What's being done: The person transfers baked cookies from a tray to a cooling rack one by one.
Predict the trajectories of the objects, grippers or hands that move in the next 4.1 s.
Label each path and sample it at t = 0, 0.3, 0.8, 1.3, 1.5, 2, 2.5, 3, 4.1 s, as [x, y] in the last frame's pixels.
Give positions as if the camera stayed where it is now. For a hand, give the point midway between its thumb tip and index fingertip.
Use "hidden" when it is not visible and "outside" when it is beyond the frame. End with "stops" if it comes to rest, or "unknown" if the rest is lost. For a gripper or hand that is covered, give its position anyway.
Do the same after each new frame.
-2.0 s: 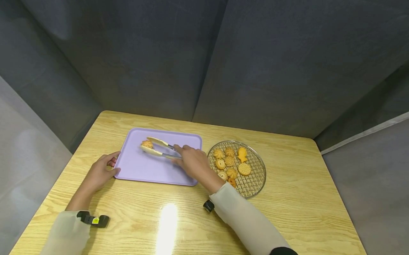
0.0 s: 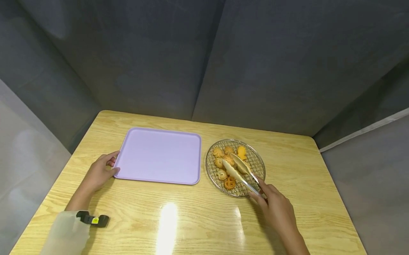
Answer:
metal tongs with cream tips: [248, 179] [258, 189] [265, 197] [265, 200] [267, 198] [280, 187] [288, 180] stops
golden swirl cookie: [229, 161] [239, 169] [245, 179] [244, 181] stops
right hand: [258, 183] [269, 194] [276, 203] [276, 204] [277, 203] [288, 193] [291, 187] [296, 180] [290, 186]

